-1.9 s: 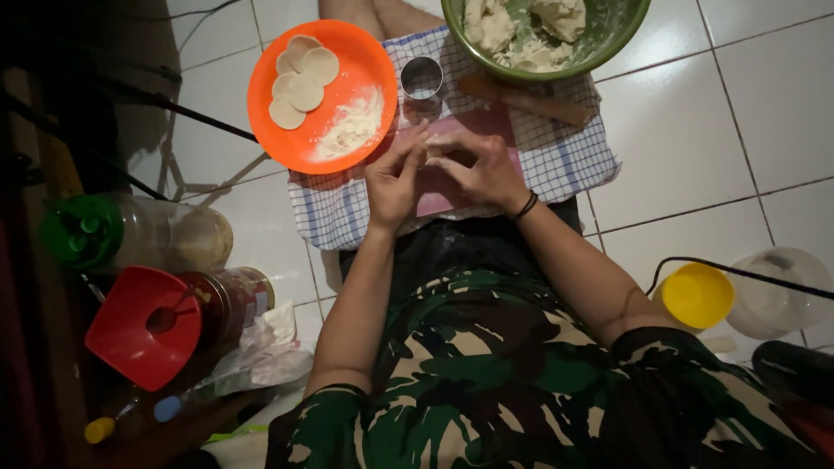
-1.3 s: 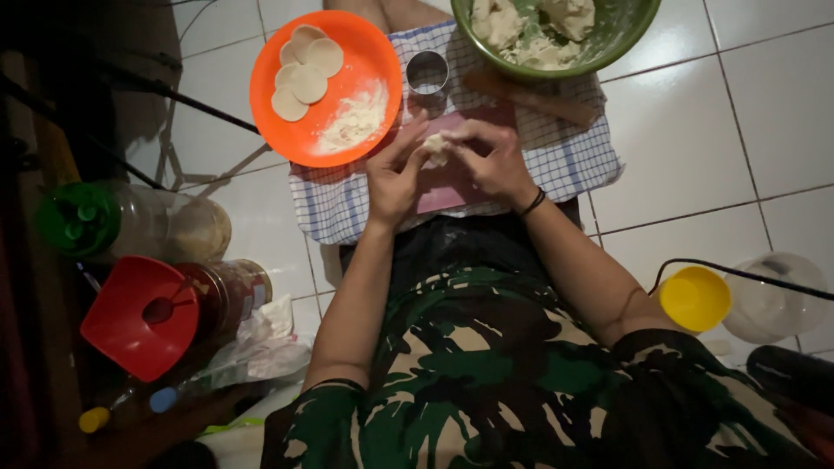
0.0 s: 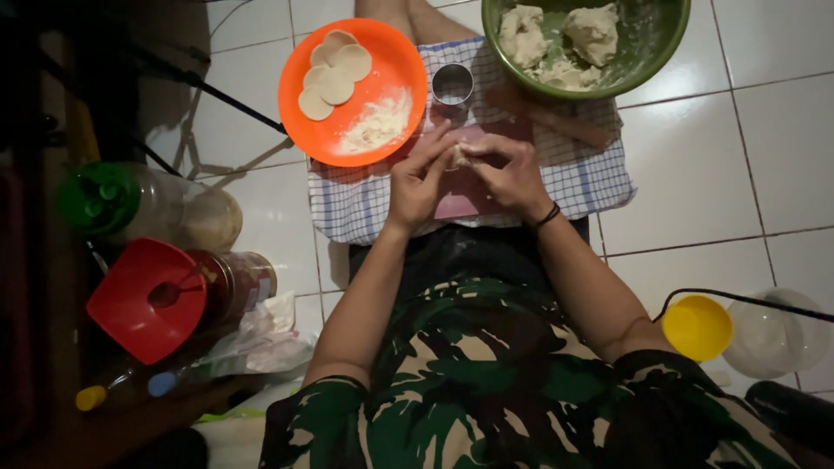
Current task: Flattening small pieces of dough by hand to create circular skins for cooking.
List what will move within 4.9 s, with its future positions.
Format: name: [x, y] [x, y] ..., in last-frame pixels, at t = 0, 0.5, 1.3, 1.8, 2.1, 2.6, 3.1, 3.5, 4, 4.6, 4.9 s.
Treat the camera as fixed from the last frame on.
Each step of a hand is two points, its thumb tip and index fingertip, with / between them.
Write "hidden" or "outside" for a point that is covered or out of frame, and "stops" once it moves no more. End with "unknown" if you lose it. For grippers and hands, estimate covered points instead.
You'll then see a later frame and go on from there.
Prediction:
small piece of dough: [457, 155] [455, 145] [456, 152] [462, 153] [460, 152] [456, 159] [466, 162] [460, 154] [467, 159] [452, 151] [443, 145]
left hand: [453, 154]/[459, 136] [453, 150]/[450, 127] [456, 155]/[455, 128] [456, 155]/[462, 133] [450, 152]/[456, 135] [455, 155]/[461, 142] [460, 159]/[474, 151] [455, 154]/[462, 133] [460, 158]/[472, 148] [457, 155]/[456, 128] [442, 144]/[444, 121]
right hand: [465, 161]/[464, 153] [455, 158]/[459, 131] [466, 157]/[465, 144] [456, 164]/[459, 129] [459, 164]/[465, 126] [455, 174]/[457, 125] [459, 168]/[459, 129] [462, 163]/[466, 119] [459, 169]/[458, 123] [456, 168]/[460, 116] [459, 160]/[460, 137]

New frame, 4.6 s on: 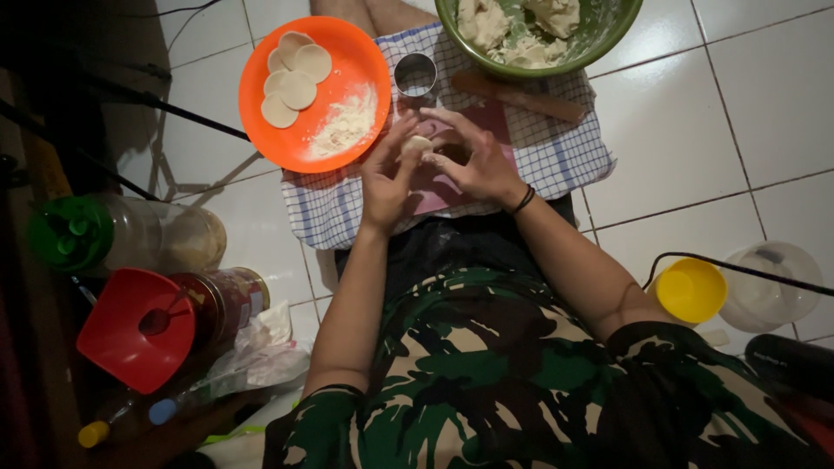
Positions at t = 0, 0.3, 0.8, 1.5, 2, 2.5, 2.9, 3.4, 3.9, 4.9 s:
left hand: [423, 149]/[418, 121] [406, 140]/[405, 116] [409, 139]/[410, 118] [412, 143]/[416, 124] [414, 143]/[415, 123] [418, 146]/[418, 126] [422, 149]/[424, 132] [423, 150]/[426, 132] [412, 140]/[410, 120] [416, 145]/[423, 126]
right hand: [423, 163]/[418, 109] [426, 154]/[422, 130] [431, 149]/[426, 146] [433, 142]/[431, 144] [425, 154]/[427, 152] [533, 26]/[541, 28] [534, 35]/[560, 22] [567, 15]/outside [412, 153]/[420, 116] [416, 150]/[415, 120]

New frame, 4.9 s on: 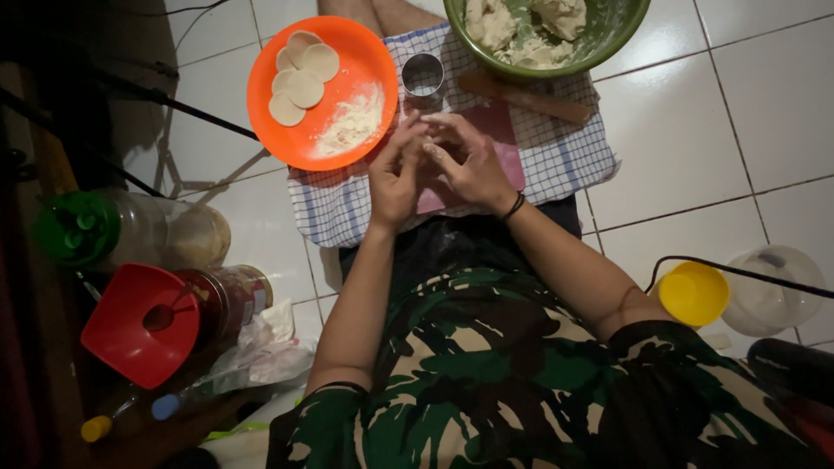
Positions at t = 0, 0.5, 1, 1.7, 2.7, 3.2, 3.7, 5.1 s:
right hand: [420, 149]/[420, 119] [429, 148]/[431, 104] [418, 163]/[417, 110] [414, 161]/[417, 107] [415, 157]/[418, 108] [425, 154]/[429, 106] [416, 161]/[425, 104] [421, 160]/[421, 116]

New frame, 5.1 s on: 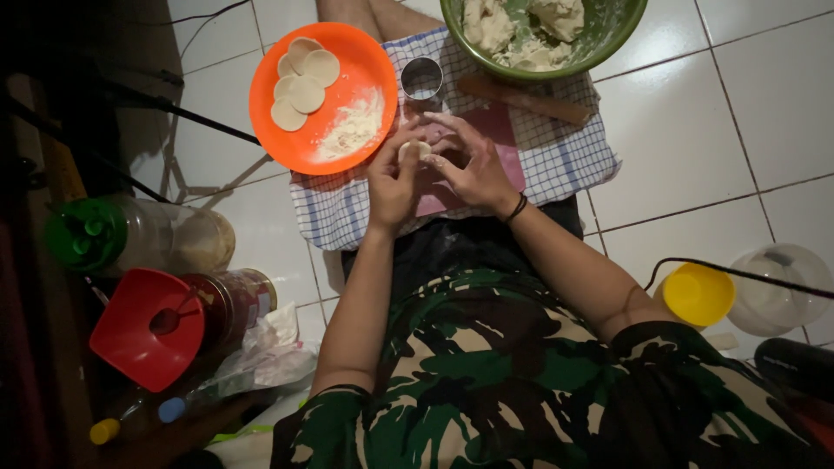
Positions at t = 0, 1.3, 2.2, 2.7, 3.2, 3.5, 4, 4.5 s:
small piece of dough: [414, 152] [428, 144] [424, 150] [426, 156] [425, 153] [430, 153] [422, 150] [441, 108]
left hand: [420, 143]/[425, 129] [434, 150]/[424, 131] [428, 151]/[418, 126] [432, 152]/[428, 136] [425, 148]/[418, 131] [429, 152]/[426, 133] [429, 150]/[421, 131] [418, 152]/[404, 113]
right hand: [421, 161]/[420, 117] [431, 157]/[428, 110] [425, 153]/[422, 132] [419, 174]/[418, 137] [425, 173]/[416, 125] [423, 175]/[415, 127] [426, 171]/[412, 122] [441, 130]/[434, 94]

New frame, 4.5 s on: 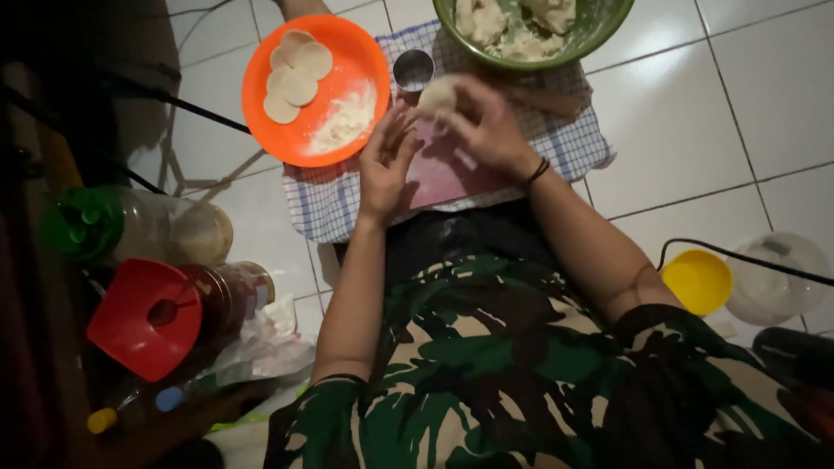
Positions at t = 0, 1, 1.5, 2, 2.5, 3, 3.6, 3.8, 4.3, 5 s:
small piece of dough: [438, 98] [431, 122] [433, 121] [431, 126] [427, 129] [426, 137] [424, 127] [425, 128] [422, 120] [420, 127]
left hand: [415, 143]/[401, 104] [430, 123]/[432, 101] [434, 126]/[414, 97] [437, 132]/[421, 112] [429, 128]/[421, 125] [416, 123]/[413, 120] [418, 125]/[413, 106] [420, 128]/[415, 109] [424, 124]/[403, 90] [421, 126]/[413, 104]
right hand: [438, 120]/[430, 84] [432, 138]/[428, 132] [432, 128]/[428, 109] [433, 131]/[429, 116] [434, 129]/[429, 124] [427, 137]/[424, 128] [428, 134]/[423, 116] [426, 136]/[422, 110] [429, 132]/[424, 112] [428, 133]/[425, 125]

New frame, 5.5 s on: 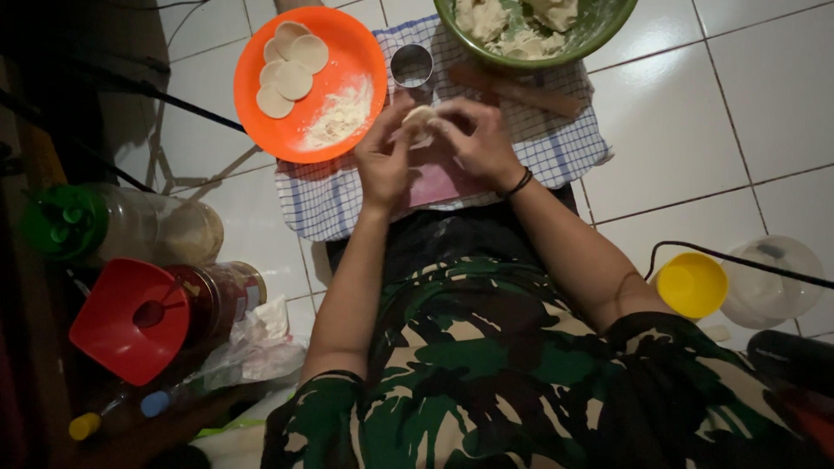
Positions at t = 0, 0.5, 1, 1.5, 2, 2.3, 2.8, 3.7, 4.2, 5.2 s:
left hand: [412, 124]/[406, 101] [413, 117]/[410, 105] [408, 117]/[405, 100] [414, 122]/[412, 105] [419, 123]/[412, 100] [415, 119]/[411, 103] [419, 122]/[420, 114] [425, 126]/[414, 110] [424, 125]/[413, 114] [425, 124]/[421, 119]

